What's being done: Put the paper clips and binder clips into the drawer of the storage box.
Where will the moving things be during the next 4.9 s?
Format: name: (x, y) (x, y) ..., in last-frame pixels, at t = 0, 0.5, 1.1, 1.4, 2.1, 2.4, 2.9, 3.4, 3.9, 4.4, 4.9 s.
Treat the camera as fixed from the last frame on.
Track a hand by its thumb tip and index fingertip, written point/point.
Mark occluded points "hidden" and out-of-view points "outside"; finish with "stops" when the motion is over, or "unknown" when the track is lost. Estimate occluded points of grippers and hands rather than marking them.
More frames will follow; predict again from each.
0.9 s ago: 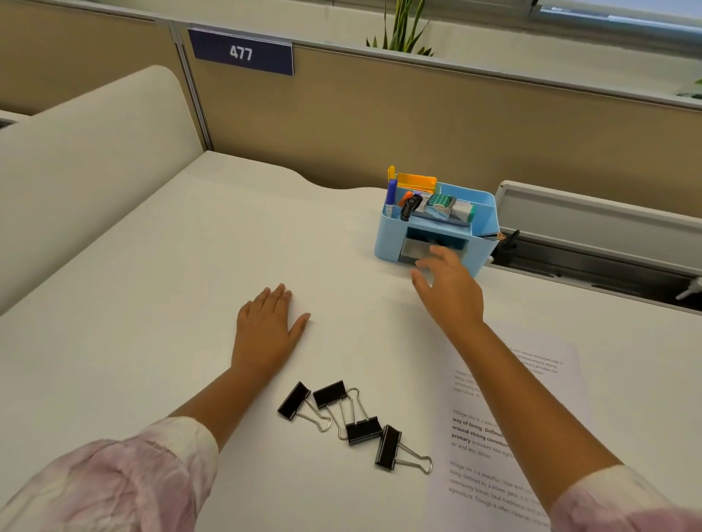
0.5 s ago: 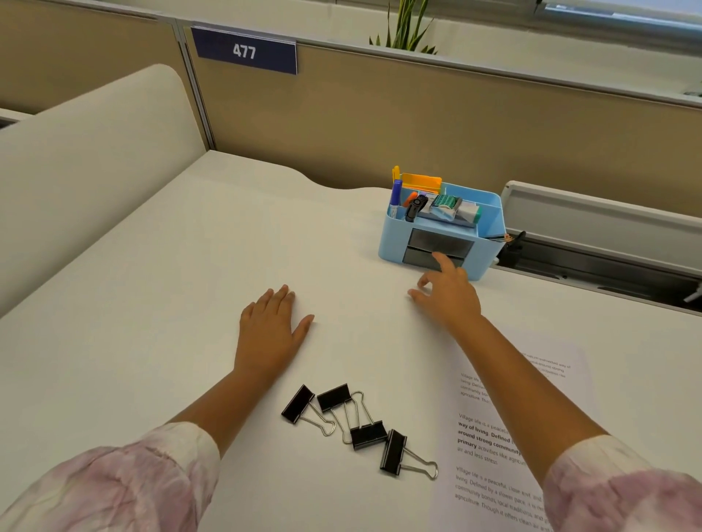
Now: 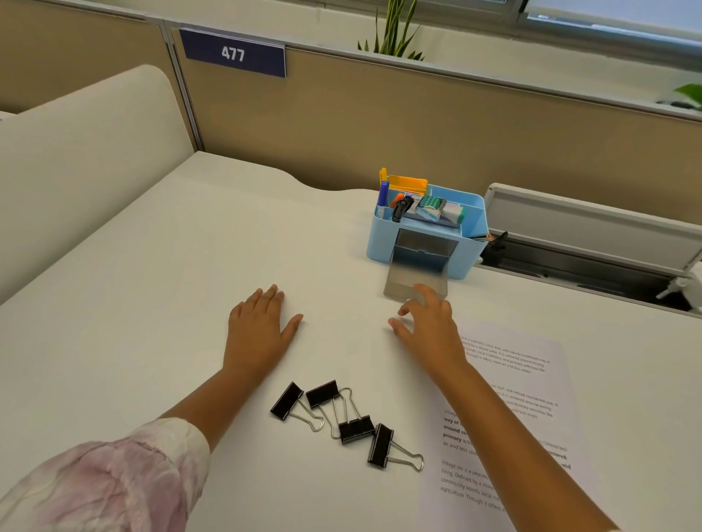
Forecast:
black binder clip: (383, 446) (383, 446) (383, 446) (382, 441) (400, 400) (428, 293) (422, 291) (425, 275) (431, 281) stops
black binder clip: (290, 403) (290, 403) (290, 403) (295, 405) (294, 402) (295, 400) (293, 400) (295, 398) (282, 360) (400, 263) (402, 278)
left hand: (297, 313)/(278, 293) (295, 351)/(302, 337) (277, 429)/(283, 382) (287, 427)/(300, 392) (290, 422)/(294, 393) (286, 417)/(290, 389) (283, 418)/(289, 388) (285, 418)/(292, 389) (278, 378)/(278, 351) (406, 266)/(391, 244) (326, 335)/(326, 322)
right hand: (390, 318)/(399, 314) (382, 377)/(387, 351) (386, 465)/(399, 419) (404, 448)/(402, 433) (414, 386)/(410, 380) (435, 268)/(432, 260) (434, 274)/(433, 267) (421, 301)/(418, 282) (354, 459)/(349, 419) (362, 447)/(355, 426) (366, 436)/(361, 417)

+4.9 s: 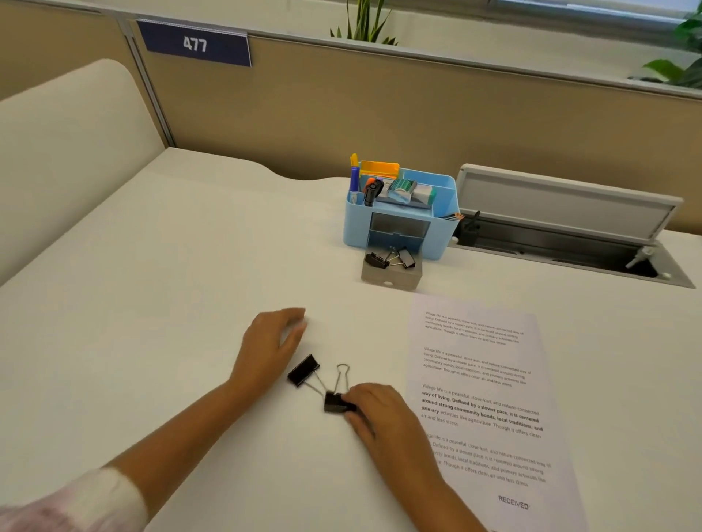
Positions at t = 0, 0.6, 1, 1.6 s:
black binder clip: (339, 401) (398, 247) (400, 263) (400, 263)
black binder clip: (304, 371) (304, 371) (304, 371) (349, 353)
left hand: (303, 321)/(302, 308) (320, 389)/(316, 365) stops
right hand: (345, 415)/(339, 397) (394, 256)/(400, 244) (350, 334)/(352, 314) (354, 351)/(340, 326)

